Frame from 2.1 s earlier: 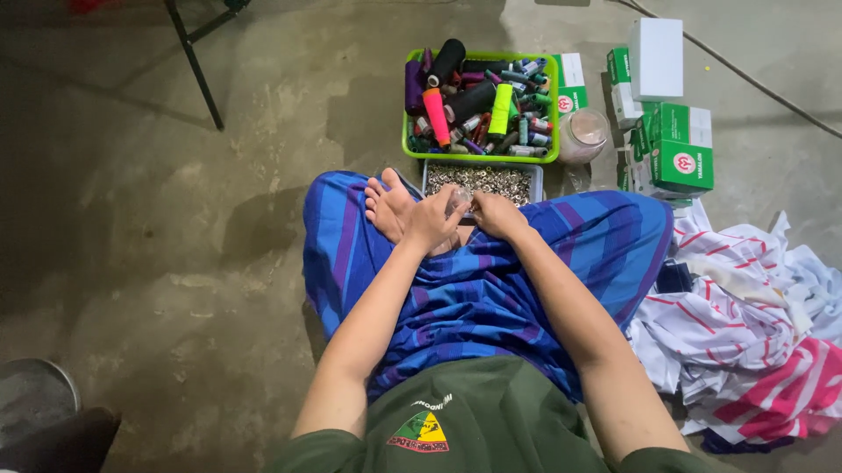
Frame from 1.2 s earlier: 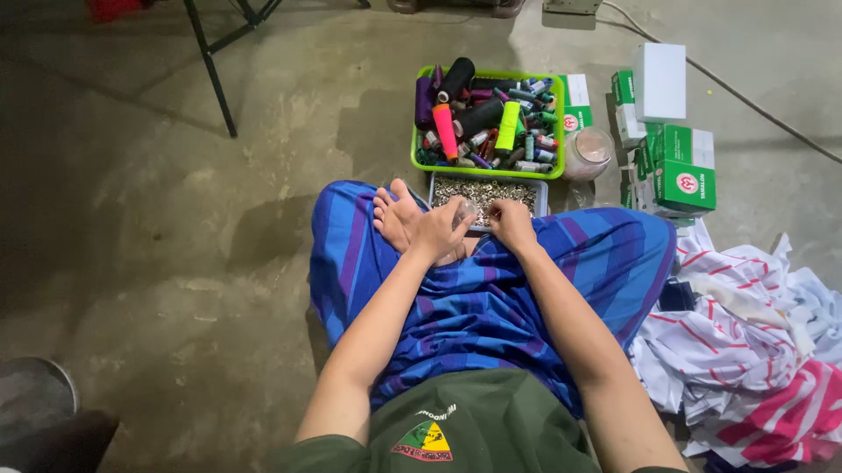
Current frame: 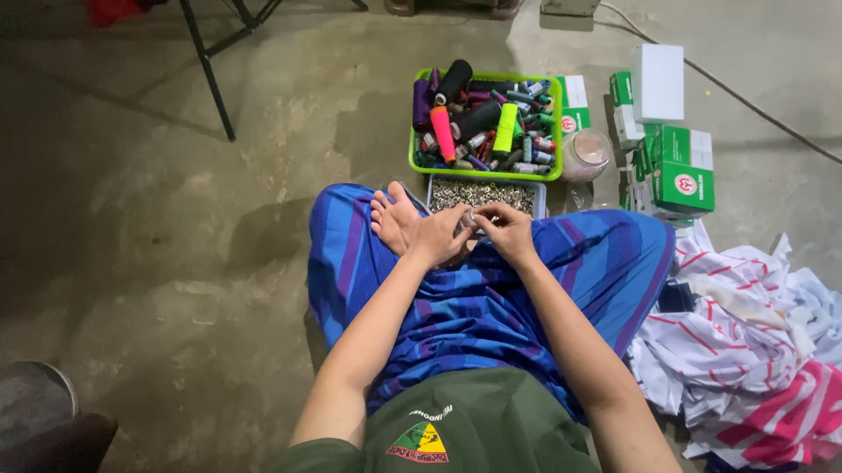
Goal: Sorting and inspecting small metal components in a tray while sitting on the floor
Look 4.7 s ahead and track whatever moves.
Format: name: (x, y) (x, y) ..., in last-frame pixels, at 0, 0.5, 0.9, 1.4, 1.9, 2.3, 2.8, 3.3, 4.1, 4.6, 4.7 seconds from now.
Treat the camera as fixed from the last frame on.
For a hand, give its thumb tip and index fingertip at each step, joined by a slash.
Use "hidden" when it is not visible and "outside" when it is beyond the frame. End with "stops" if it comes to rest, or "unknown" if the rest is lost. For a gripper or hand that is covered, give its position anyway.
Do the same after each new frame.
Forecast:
right hand: (473, 216)/(475, 209) (498, 195)/(499, 192) (480, 223)/(477, 218) (479, 227)/(481, 224) (481, 226)/(482, 225) (485, 214)/(487, 210) (487, 224)/(487, 216) (495, 223)/(489, 220) (495, 214)/(490, 209) (494, 211)/(490, 205) (495, 209)/(492, 201)

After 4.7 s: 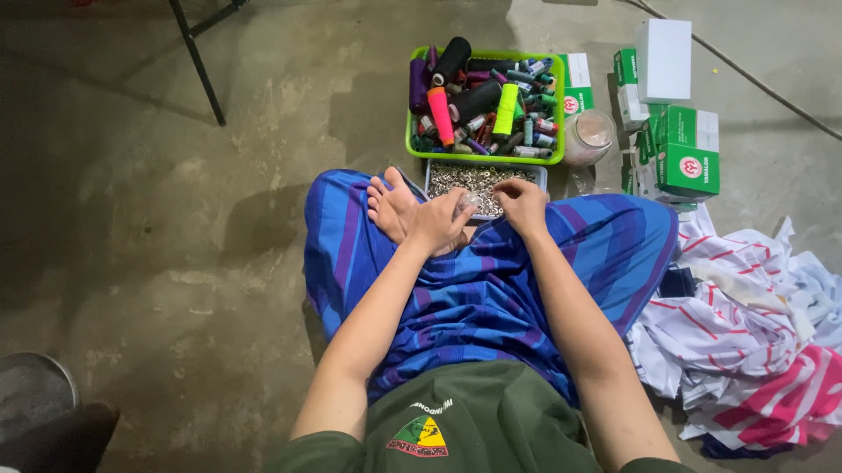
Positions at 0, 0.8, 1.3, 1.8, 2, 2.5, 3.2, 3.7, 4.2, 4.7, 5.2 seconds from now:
right hand: (494, 195)/(492, 187) (489, 189)/(494, 181) (477, 196)/(480, 188) (505, 180)/(505, 175) (503, 192)/(504, 188) (493, 209)/(493, 205) (496, 197)/(496, 193) (500, 186)/(499, 179) (472, 198)/(475, 190) (491, 188)/(490, 181) (482, 212)/(479, 205)

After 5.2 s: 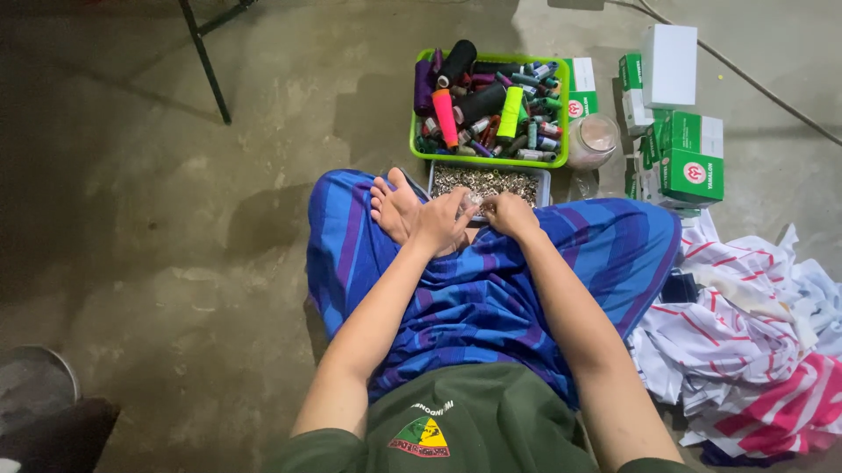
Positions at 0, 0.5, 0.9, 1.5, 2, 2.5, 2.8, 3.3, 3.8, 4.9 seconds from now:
small clear plastic bag: (470, 202) (471, 204) (470, 203) (471, 204) (470, 203) (471, 204) (473, 206) (467, 200) (525, 195) (502, 197)
left hand: (477, 209)/(470, 191) (477, 211)/(468, 192) (478, 211)/(468, 193) (477, 212)/(469, 194) (476, 211)/(469, 195) (477, 213)/(470, 195) (475, 219)/(472, 195) (483, 205)/(471, 190) (497, 176)/(490, 165) (460, 189)/(464, 190)
right hand: (485, 214)/(482, 207) (495, 207)/(489, 203) (503, 194)/(502, 184) (502, 201)/(507, 188) (498, 206)/(497, 202) (501, 200)/(503, 190) (480, 202)/(481, 196) (499, 205)/(493, 181) (511, 201)/(518, 187) (489, 200)/(503, 194)

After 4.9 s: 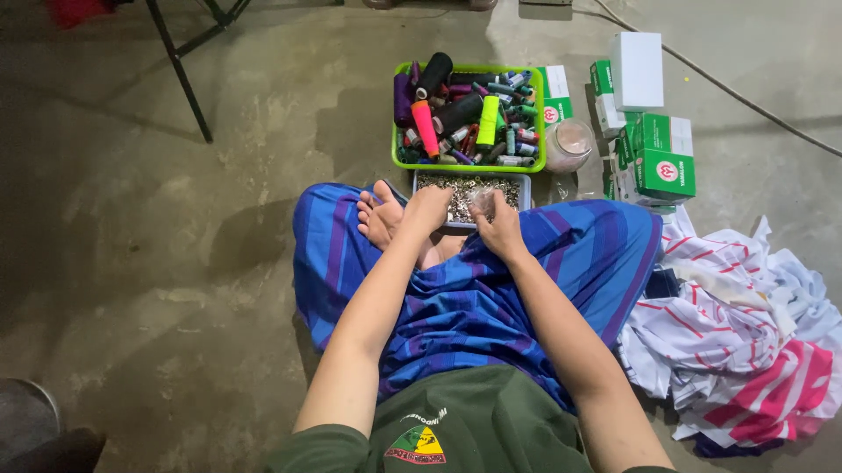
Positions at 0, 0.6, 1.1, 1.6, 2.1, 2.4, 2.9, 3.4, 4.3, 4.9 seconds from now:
small clear plastic bag: (483, 204) (481, 203) (479, 205) (467, 208) (480, 204) (470, 210) (487, 201) (513, 197) (500, 197) (498, 197)
left hand: (442, 198)/(446, 199) (448, 206)/(449, 204) (448, 204)/(448, 201) (453, 223)/(449, 216) (459, 207)/(459, 203) (472, 195)/(467, 191) (464, 200)/(464, 201) (470, 217)/(471, 210) (456, 212)/(461, 208) (460, 220)/(465, 212)
right hand: (470, 208)/(484, 201) (468, 209)/(482, 201) (463, 210)/(477, 197) (453, 213)/(466, 198) (468, 207)/(482, 192) (463, 218)/(467, 197) (476, 203)/(483, 189) (506, 193)/(512, 184) (489, 195)/(498, 189) (488, 196)/(494, 191)

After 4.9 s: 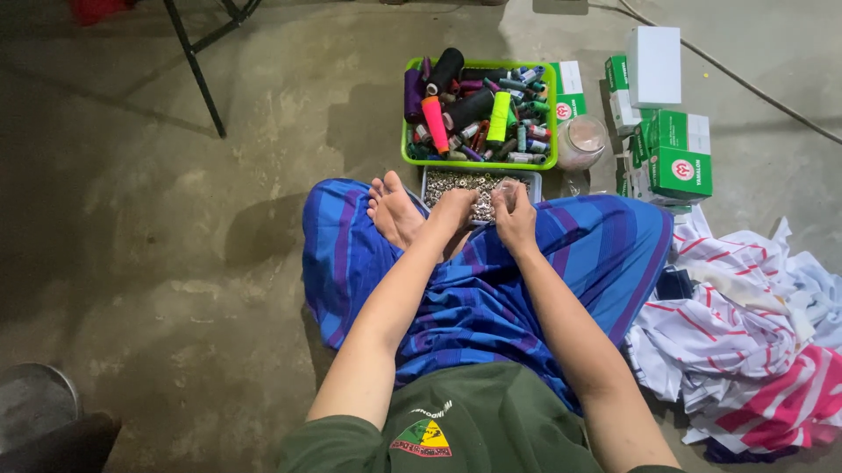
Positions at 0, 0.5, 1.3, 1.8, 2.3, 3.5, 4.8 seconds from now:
right hand: (497, 192)/(503, 187) (496, 192)/(501, 188) (495, 192)/(501, 189) (495, 193)/(501, 189) (491, 194)/(501, 190) (479, 202)/(485, 198) (485, 211)/(494, 212)

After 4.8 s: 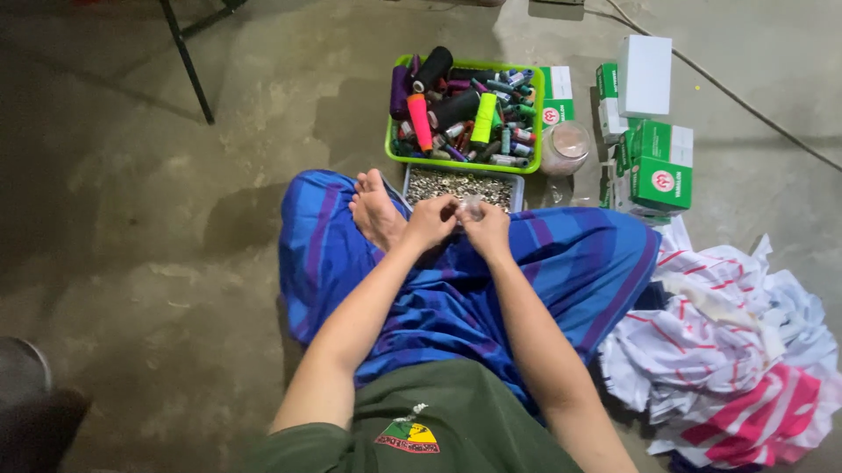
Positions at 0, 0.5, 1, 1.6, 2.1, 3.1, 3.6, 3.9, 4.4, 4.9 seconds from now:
small clear plastic bag: (470, 208) (461, 226) (457, 220) (449, 219) (445, 216) (463, 207) (466, 210) (466, 209) (444, 194) (435, 183)
left hand: (456, 219)/(459, 207) (459, 237)/(457, 224) (456, 231)/(455, 219) (446, 229)/(445, 216) (443, 224)/(441, 214) (458, 189)/(457, 184) (466, 207)/(465, 208) (466, 206)/(463, 205) (448, 187)/(447, 183) (443, 185)/(438, 172)
right hand: (458, 212)/(468, 213) (456, 230)/(464, 230) (447, 224)/(457, 223) (438, 221)/(450, 222) (433, 219)/(445, 217) (453, 213)/(468, 196) (464, 221)/(460, 199) (458, 216)/(465, 204) (442, 216)/(443, 196) (476, 195)/(478, 185)

